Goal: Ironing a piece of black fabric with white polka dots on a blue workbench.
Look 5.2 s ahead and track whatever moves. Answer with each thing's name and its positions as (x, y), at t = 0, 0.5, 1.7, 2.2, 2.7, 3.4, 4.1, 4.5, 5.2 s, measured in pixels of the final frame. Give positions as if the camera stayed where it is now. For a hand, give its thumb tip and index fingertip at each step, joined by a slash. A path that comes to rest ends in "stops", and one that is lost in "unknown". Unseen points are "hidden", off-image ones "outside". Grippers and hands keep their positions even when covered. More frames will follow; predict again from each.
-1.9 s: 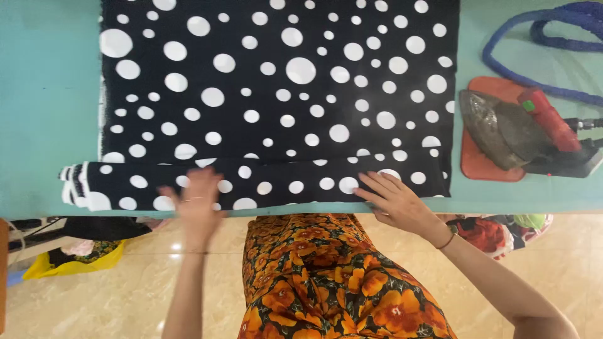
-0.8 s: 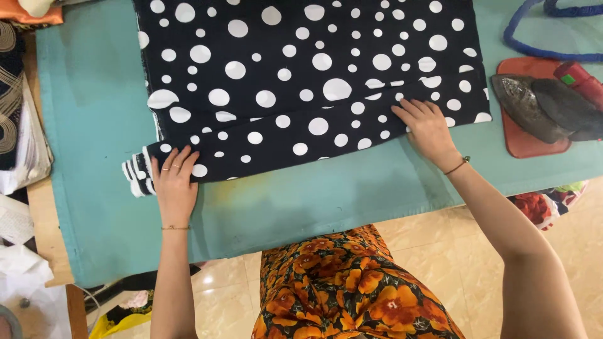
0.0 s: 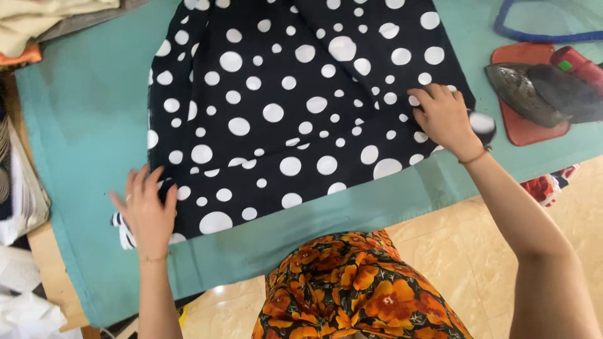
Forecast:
black fabric with white polka dots: (301, 108) (294, 112) (293, 88) (272, 64) (240, 28) (282, 105) (268, 112) (275, 99) (280, 71)
left hand: (172, 188)/(157, 173) (161, 243)/(170, 245) (75, 107)/(84, 95) unknown
right hand: (416, 114)/(410, 98) (470, 140)/(471, 142) outside unknown

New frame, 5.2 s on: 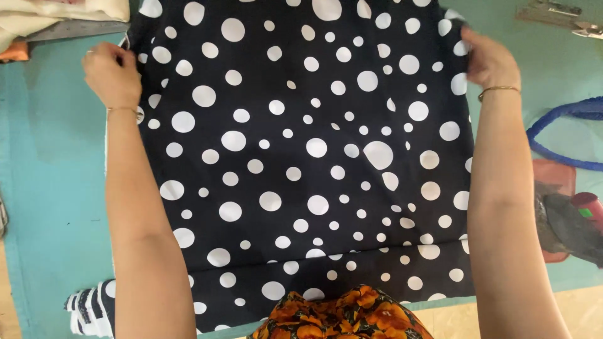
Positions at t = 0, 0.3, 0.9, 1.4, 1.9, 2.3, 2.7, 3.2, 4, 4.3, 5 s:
black fabric with white polka dots: (301, 155) (306, 136) (302, 131) (303, 123) (296, 126) (299, 107) (294, 283) stops
steam iron with red handle and blue hose: (570, 224) (570, 224) (570, 224) (570, 224) (570, 224) (570, 224) (570, 224) (570, 224) (524, 191) (508, 199) (395, 243)
left hand: (126, 55)/(121, 55) (139, 53)/(118, 47) (110, 34)/(110, 27) (137, 42)/(116, 40) (116, 47)/(111, 44) (171, 81)/(150, 61) (210, 165)/(188, 135) (341, 278)/(335, 253) (364, 283)/(353, 259) (364, 292)/(375, 281) (377, 309)/(386, 293)
right hand: (465, 29)/(458, 35) (492, 22)/(504, 17) (499, 46)/(502, 33) (499, 36)/(502, 24) (503, 27)/(508, 22) (444, 55)/(449, 42) (414, 155)/(416, 132) (421, 248)/(426, 234) (525, 185)/(548, 172) (502, 199)/(531, 188) (364, 276)/(381, 250)

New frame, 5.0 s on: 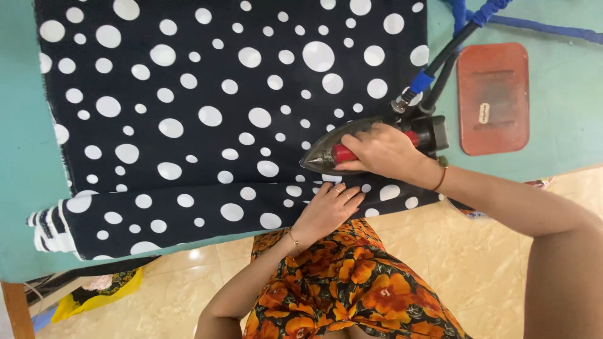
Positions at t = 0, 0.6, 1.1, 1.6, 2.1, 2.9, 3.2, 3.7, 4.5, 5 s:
steam iron with red handle and blue hose: (369, 148) (370, 59) (398, 157) (401, 58) outside (356, 76) (331, 32) (321, 18) (365, 5) (419, 86)
left hand: (352, 209)/(360, 193) (352, 202)/(353, 182) (277, 164)/(267, 152) (268, 138)/(247, 123) (210, 135)/(184, 136) (191, 128)/(160, 122) (190, 122)/(159, 106) (226, 127)/(197, 109) (353, 181)/(342, 164) (348, 168)/(335, 155)
right hand: (337, 169)/(352, 142) (330, 59)/(360, 38) (363, 167)/(390, 144) (364, 58)/(399, 41) outside (311, 67)/(344, 56) (279, 10)/(317, 5) outside outside (398, 116)/(408, 84)

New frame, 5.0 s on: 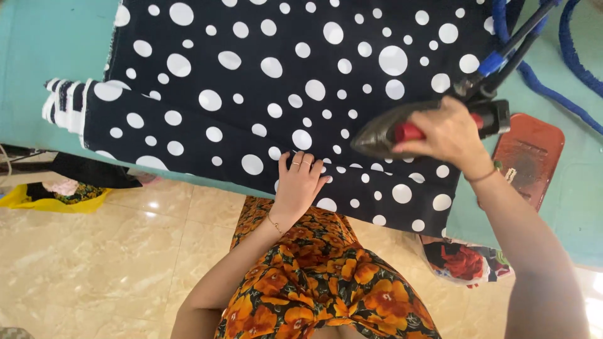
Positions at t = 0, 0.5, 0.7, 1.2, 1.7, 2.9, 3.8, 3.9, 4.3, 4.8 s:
black fabric with white polka dots: (292, 85) (298, 90) (299, 91) (299, 86) (291, 62) stops
steam iron with red handle and blue hose: (426, 130) (368, 135) (348, 119) (359, 128) (373, 143) (321, 38) (292, 69) (292, 65) (308, 19) outside
left hand: (327, 179)/(319, 162) (317, 189)/(315, 177) (317, 189)/(313, 178) (316, 188)/(314, 177) (238, 106)/(219, 80) (140, 17)/outside outside outside outside outside
right hand: (393, 150)/(415, 123) (328, 154)/(357, 131) (305, 133)/(337, 114) (316, 148)/(346, 125) (330, 166)/(359, 140) (274, 22)/(314, 12) (253, 70)/(288, 55) (253, 65)/(289, 50) (268, 10)/(305, 3) outside

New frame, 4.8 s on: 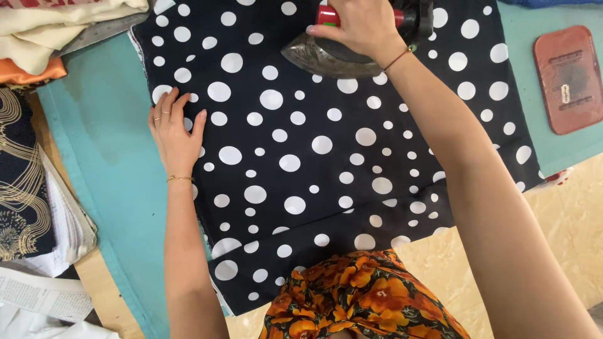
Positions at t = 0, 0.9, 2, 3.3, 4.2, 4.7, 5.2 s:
steam iron with red handle and blue hose: (353, 40) (422, 140) (459, 171) (364, 183) (294, 229) (290, 232) (297, 236)
left hand: (205, 112)/(188, 98) (347, 200)/(339, 180) (387, 231)/(391, 226) (319, 253)/(308, 253) (315, 262)/(308, 261) stops
right hand: (314, 33)/(337, 10) (381, 148)/(410, 129) (425, 199)/(442, 167) (327, 194)/(352, 174) (257, 248)/(279, 222) (255, 255)/(273, 227) (263, 261)/(280, 233)

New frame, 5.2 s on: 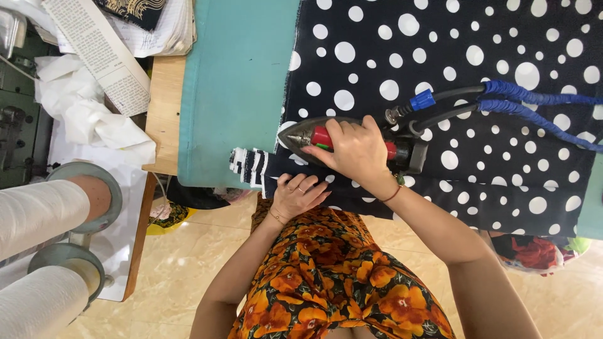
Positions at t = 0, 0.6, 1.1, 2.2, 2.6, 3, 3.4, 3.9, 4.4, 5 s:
steam iron with red handle and blue hose: (349, 144) (347, 116) (348, 99) (351, 128) (368, 146) (384, 95) (386, 73) (387, 28) (393, 5) (377, 64)
left hand: (327, 191)/(325, 184) (323, 189)/(321, 180) (321, 190)/(320, 180) (320, 187)/(320, 178) (317, 185)/(317, 177) (314, 178)/(315, 164) (331, 168)/(328, 153) (337, 164)/(333, 150) stops
right hand: (304, 150)/(334, 133) (301, 106)/(337, 98) (302, 83)/(339, 78) (307, 126)/(339, 109) (325, 145)/(357, 134) (343, 79)/(381, 75) (341, 44)/(381, 45) outside outside (335, 37)/(372, 38)

